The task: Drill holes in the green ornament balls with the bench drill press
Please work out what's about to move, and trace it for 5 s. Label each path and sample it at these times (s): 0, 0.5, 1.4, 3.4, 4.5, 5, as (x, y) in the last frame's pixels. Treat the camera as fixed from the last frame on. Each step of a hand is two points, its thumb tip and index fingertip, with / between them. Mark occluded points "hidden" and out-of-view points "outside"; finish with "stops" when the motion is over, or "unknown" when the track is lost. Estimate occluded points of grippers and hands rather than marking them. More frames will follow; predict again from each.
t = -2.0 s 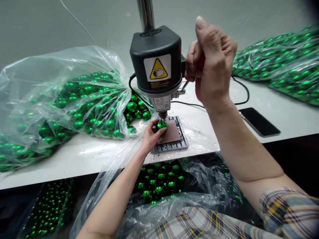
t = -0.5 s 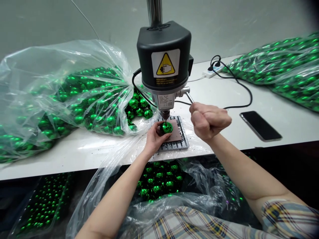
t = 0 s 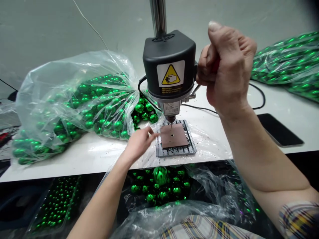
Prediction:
green ornament ball: hidden (145, 117) (164, 131) (173, 132) hidden hidden
green ornament ball: hidden hidden hidden hidden (153, 123) (161, 128)
left hand: (158, 134)/(154, 136) (150, 116)/(147, 111) (169, 133)/(163, 126) (178, 137)/(172, 126) (151, 121)/(152, 116) (164, 127)/(158, 122)
right hand: (206, 21)/(211, 67) (211, 11)/(213, 67) (239, 10)/(215, 66) unknown

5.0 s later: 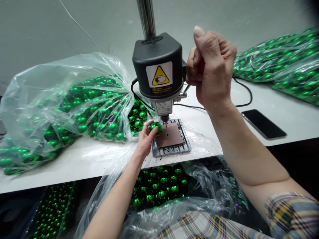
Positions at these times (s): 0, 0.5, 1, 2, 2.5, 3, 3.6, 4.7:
drill press feed lever: (189, 86) (189, 85) (189, 88) (186, 95) (187, 83) stops
green ornament ball: (156, 128) (164, 130) (168, 131) (168, 131) (156, 166) hidden hidden hidden
green ornament ball: hidden hidden hidden hidden hidden (147, 120) (157, 129) (164, 130)
left hand: (159, 127)/(153, 123) (168, 132)/(162, 126) (174, 135)/(167, 126) (173, 134)/(167, 126) (158, 143)/(155, 140) (149, 122)/(147, 115) (154, 125)/(155, 124) (166, 134)/(161, 124)
right hand: (200, 16)/(202, 67) (194, 20)/(202, 67) (202, 24)/(204, 72) (196, 61)/(203, 100) (180, 20)/(194, 56) (183, 18)/(195, 58) outside/(195, 56) (187, 8)/(197, 57)

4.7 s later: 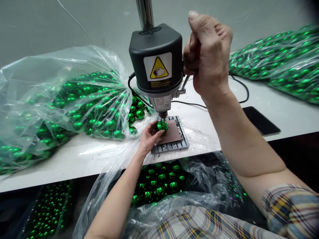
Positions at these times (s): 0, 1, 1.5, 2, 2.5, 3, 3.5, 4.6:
drill press feed lever: (187, 78) (186, 89) (186, 94) (187, 85) (188, 78) stops
green ornament ball: (161, 127) (166, 128) (166, 128) (166, 127) (165, 128) (158, 189) hidden hidden
green ornament ball: hidden hidden hidden hidden hidden hidden (142, 115) (160, 127)
left hand: (164, 131)/(159, 121) (171, 134)/(165, 123) (171, 134)/(165, 123) (171, 134)/(165, 122) (170, 133)/(163, 123) (155, 162)/(159, 150) (144, 121)/(145, 115) (163, 128)/(156, 122)
right hand: outside/(197, 50) (198, 48)/(202, 89) (196, 88)/(210, 111) unknown

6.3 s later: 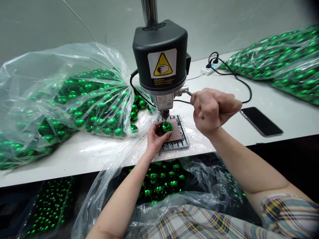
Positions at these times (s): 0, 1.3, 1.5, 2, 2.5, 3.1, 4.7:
drill press feed lever: (190, 94) (190, 78) (190, 78) (193, 78) (194, 77) (194, 78) (190, 96)
green ornament ball: (167, 127) (163, 185) hidden hidden hidden hidden hidden
green ornament ball: hidden hidden hidden (157, 125) (155, 128) (164, 127) (167, 127)
left hand: (172, 131)/(164, 123) (153, 130)/(152, 130) (140, 117)/(141, 115) (153, 119)/(155, 121) (156, 128)/(150, 120) (168, 133)/(163, 121) (171, 133)/(164, 122)
right hand: (198, 94)/(209, 115) (197, 2)/(201, 60) (199, 6)/(201, 61) outside/(204, 58) outside/(208, 59) outside/(209, 56) (197, 100)/(209, 118)

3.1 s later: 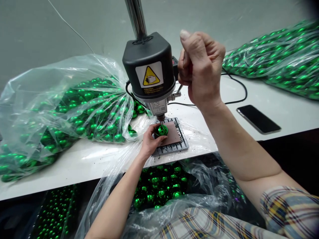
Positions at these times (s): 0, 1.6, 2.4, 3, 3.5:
drill press feed lever: (181, 86) (181, 101) (181, 96) (177, 86) (179, 84)
left hand: (167, 136)/(161, 125) (170, 136)/(162, 126) (170, 135)/(162, 125) (137, 119)/(140, 116) (139, 113)/(136, 107)
right hand: (179, 20)/(193, 65) (186, 105)/(201, 121) (187, 83)/(195, 107) (173, 28)/(187, 68) (176, 21)/(188, 68)

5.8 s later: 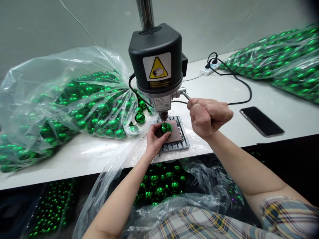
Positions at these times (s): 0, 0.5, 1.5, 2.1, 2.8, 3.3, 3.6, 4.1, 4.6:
drill press feed lever: (187, 97) (187, 91) (187, 78) (188, 79) (189, 79) (188, 79) (188, 80) (189, 79) (188, 83)
green ornament ball: (140, 118) (140, 118) (146, 117) (157, 128) (164, 126) (164, 127) (165, 127) stops
left hand: (171, 132)/(163, 126) (170, 132)/(162, 126) (153, 121)/(144, 113) (162, 131)/(156, 123) (165, 131)/(161, 121) (167, 131)/(161, 121) (168, 133)/(164, 121) (170, 132)/(163, 123) (171, 133)/(163, 125)
right hand: (192, 107)/(205, 122) (200, 74)/(203, 106) outside/(194, 53) outside/(196, 51) outside/(197, 50) outside/(197, 51) (186, 3)/(197, 51) outside/(197, 52) (190, 12)/(202, 64)

